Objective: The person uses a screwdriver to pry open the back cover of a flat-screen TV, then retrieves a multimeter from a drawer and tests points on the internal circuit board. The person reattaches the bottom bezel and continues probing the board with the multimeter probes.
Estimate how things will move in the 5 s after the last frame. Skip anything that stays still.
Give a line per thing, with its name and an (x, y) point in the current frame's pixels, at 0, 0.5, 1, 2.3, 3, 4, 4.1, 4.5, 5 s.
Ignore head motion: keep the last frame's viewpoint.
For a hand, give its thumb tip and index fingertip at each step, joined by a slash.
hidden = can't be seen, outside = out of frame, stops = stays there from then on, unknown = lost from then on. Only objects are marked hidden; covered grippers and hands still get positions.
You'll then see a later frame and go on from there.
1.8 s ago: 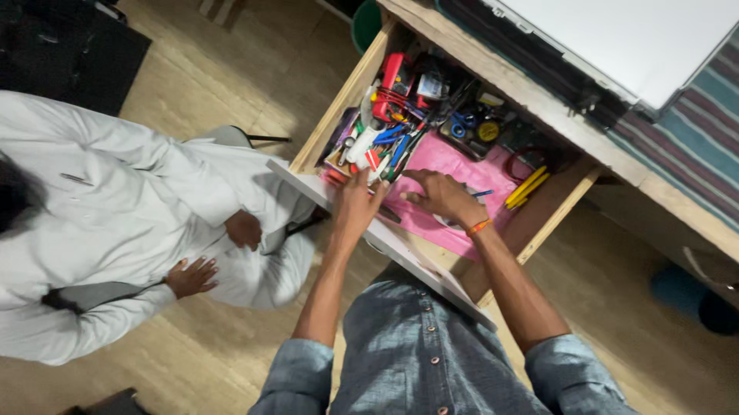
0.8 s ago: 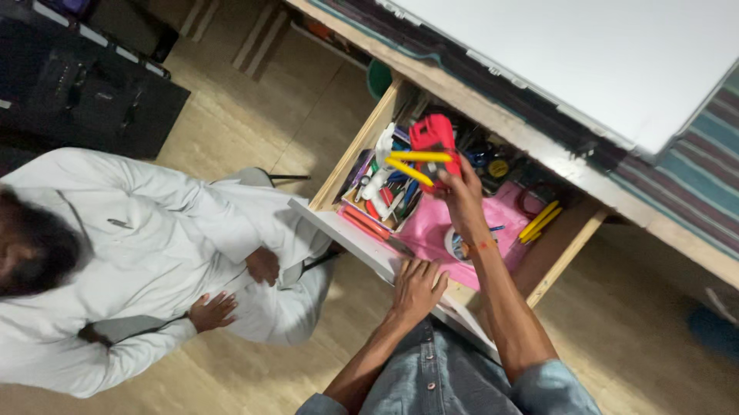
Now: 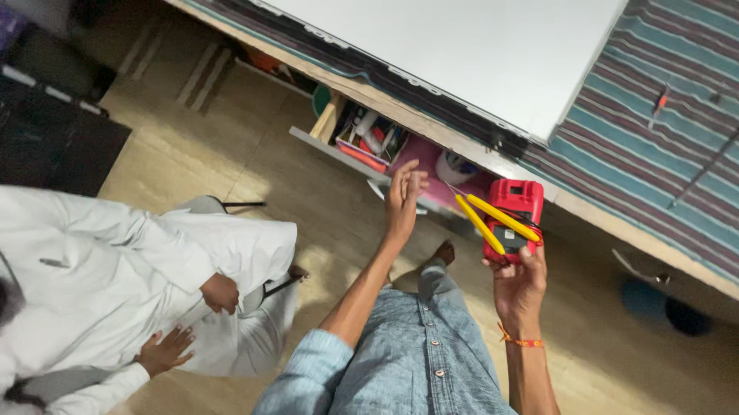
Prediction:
wooden drawer with pink liner: (406, 167) (430, 145) (430, 145) hidden hidden hidden hidden hidden hidden
red digital multimeter: (514, 221) (521, 284) outside outside outside outside outside outside outside
yellow test probe with red lead: (502, 218) (502, 258) outside outside outside outside outside outside outside
yellow test probe with black lead: (480, 224) (496, 262) outside outside outside outside outside outside outside
left hand: (416, 179)/(415, 165) (518, 270)/(506, 245) outside outside outside outside outside outside outside
right hand: (526, 250)/(526, 222) (512, 330)/(552, 292) outside outside outside outside outside outside outside

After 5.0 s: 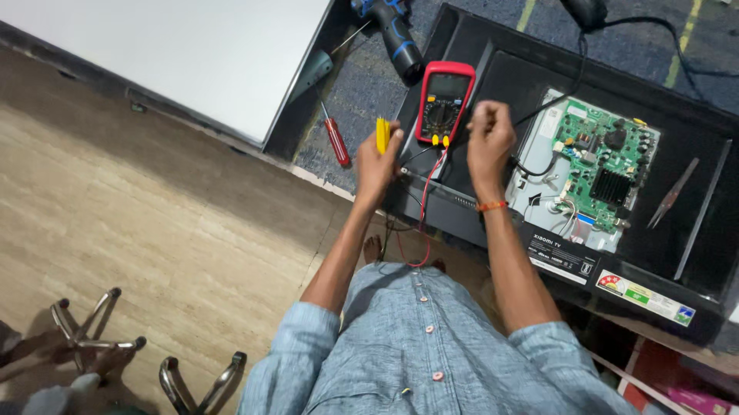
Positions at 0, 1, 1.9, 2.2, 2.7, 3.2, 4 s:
yellow test probe with red lead: (386, 135) (411, 116) (391, 167) (458, 240) (632, 269) (597, 280) (606, 270)
yellow test probe with black lead: (380, 136) (407, 116) (383, 160) (469, 249) (643, 277) (616, 298) (522, 201)
left hand: (401, 132)/(399, 128) (426, 119)/(424, 104) (400, 134)/(413, 141) (483, 212)/(511, 229) (572, 249)/(574, 224) (585, 277)/(614, 252) (547, 201)/(552, 197)
right hand: (476, 107)/(476, 105) (445, 110)/(437, 126) (446, 175)/(459, 148) (471, 254)/(456, 235) (637, 268)/(617, 258) (586, 283)/(593, 270) (603, 274)/(614, 255)

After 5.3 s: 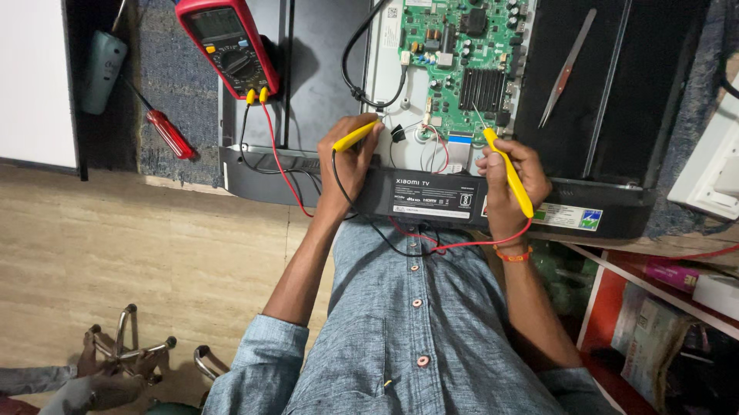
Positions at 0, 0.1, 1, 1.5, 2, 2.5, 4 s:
yellow test probe with red lead: (509, 173) (508, 172) (478, 146) (476, 137) (477, 133) (482, 126) (514, 109)
right hand: (495, 154)/(498, 143) (494, 154)/(497, 143) (462, 133)/(472, 124) (460, 124)/(467, 119) (460, 122)/(468, 115) (465, 113)/(473, 114) (507, 106)/(515, 95)

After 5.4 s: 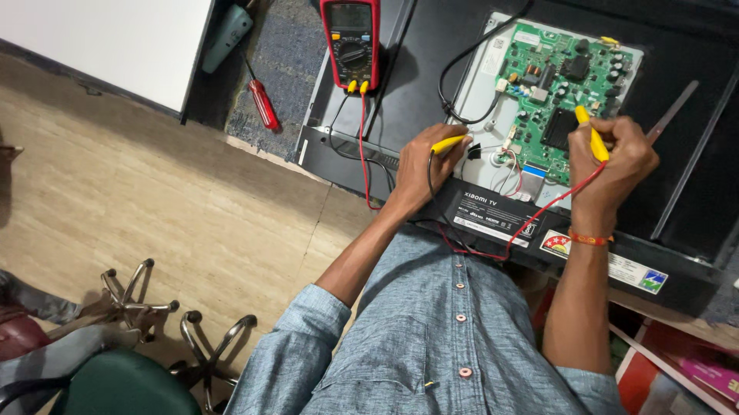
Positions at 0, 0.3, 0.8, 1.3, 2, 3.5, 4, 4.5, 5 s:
yellow test probe with red lead: (591, 134) (631, 148) (599, 234) (554, 214) (547, 209) (556, 206) (543, 203) (545, 203) (551, 203)
right hand: (591, 137)/(591, 133) (627, 140)/(637, 129) (591, 215)/(600, 215) (545, 195)/(557, 192) (543, 193)/(548, 188) (548, 189)/(558, 185) (536, 189)/(544, 187) (540, 189)/(543, 190) (543, 188)/(552, 183)

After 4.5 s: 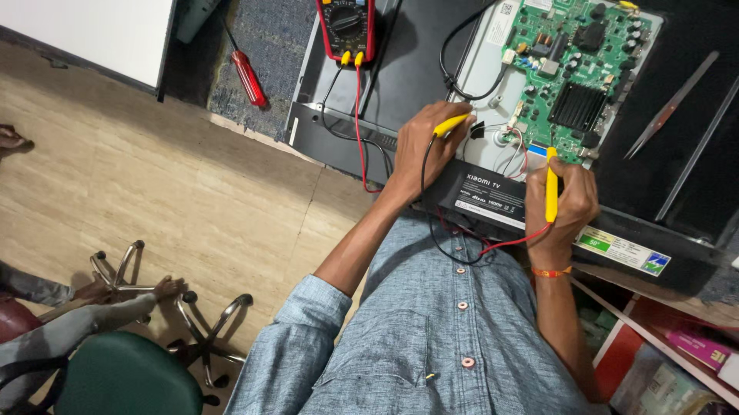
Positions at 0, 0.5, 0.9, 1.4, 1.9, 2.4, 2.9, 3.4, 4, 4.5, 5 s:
yellow test probe with red lead: (552, 184) (558, 185) (618, 221) (606, 218) (602, 214) stops
right hand: (547, 169)/(551, 171) (551, 169)/(561, 164) (612, 196)/(622, 193) (601, 196)/(610, 192) (593, 194)/(601, 187) stops

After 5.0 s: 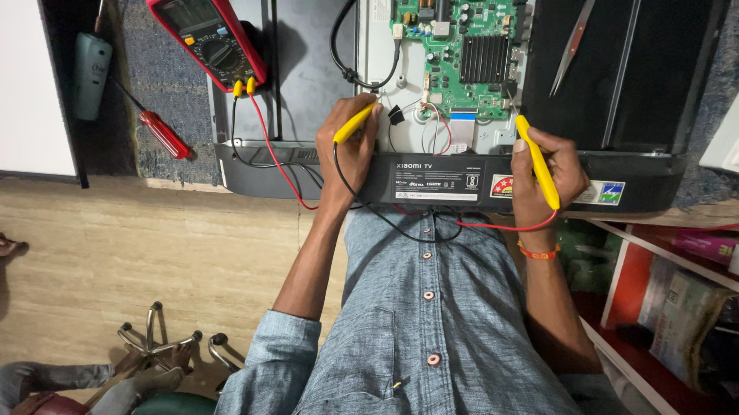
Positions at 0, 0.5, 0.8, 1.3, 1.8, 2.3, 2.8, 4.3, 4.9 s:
red digital multimeter: (209, 38) (209, 38) (209, 38) (209, 38) (209, 38) (209, 38) (209, 38) (215, 32) (129, 51)
yellow test probe with red lead: (538, 163) (537, 162) (537, 162) (537, 162) (535, 162) (535, 162) (537, 160) (41, 376) outside
yellow test probe with black lead: (356, 122) (357, 123) (356, 125) (355, 130) (357, 128) (358, 126) (355, 123) (80, 379) outside
left hand: (378, 109)/(372, 98) (379, 110)/(374, 102) (378, 112)/(373, 104) (378, 111)/(371, 104) (378, 111)/(371, 103) (379, 112)/(373, 106) (378, 110)/(371, 104) (58, 334)/(71, 321) outside
right hand: (523, 142)/(531, 136) (524, 143)/(531, 135) (524, 144)/(532, 136) (521, 141)/(529, 135) (520, 140)/(528, 134) (519, 142)/(528, 134) (522, 141)/(530, 134) (226, 29)/outside (129, 47)/(126, 25)

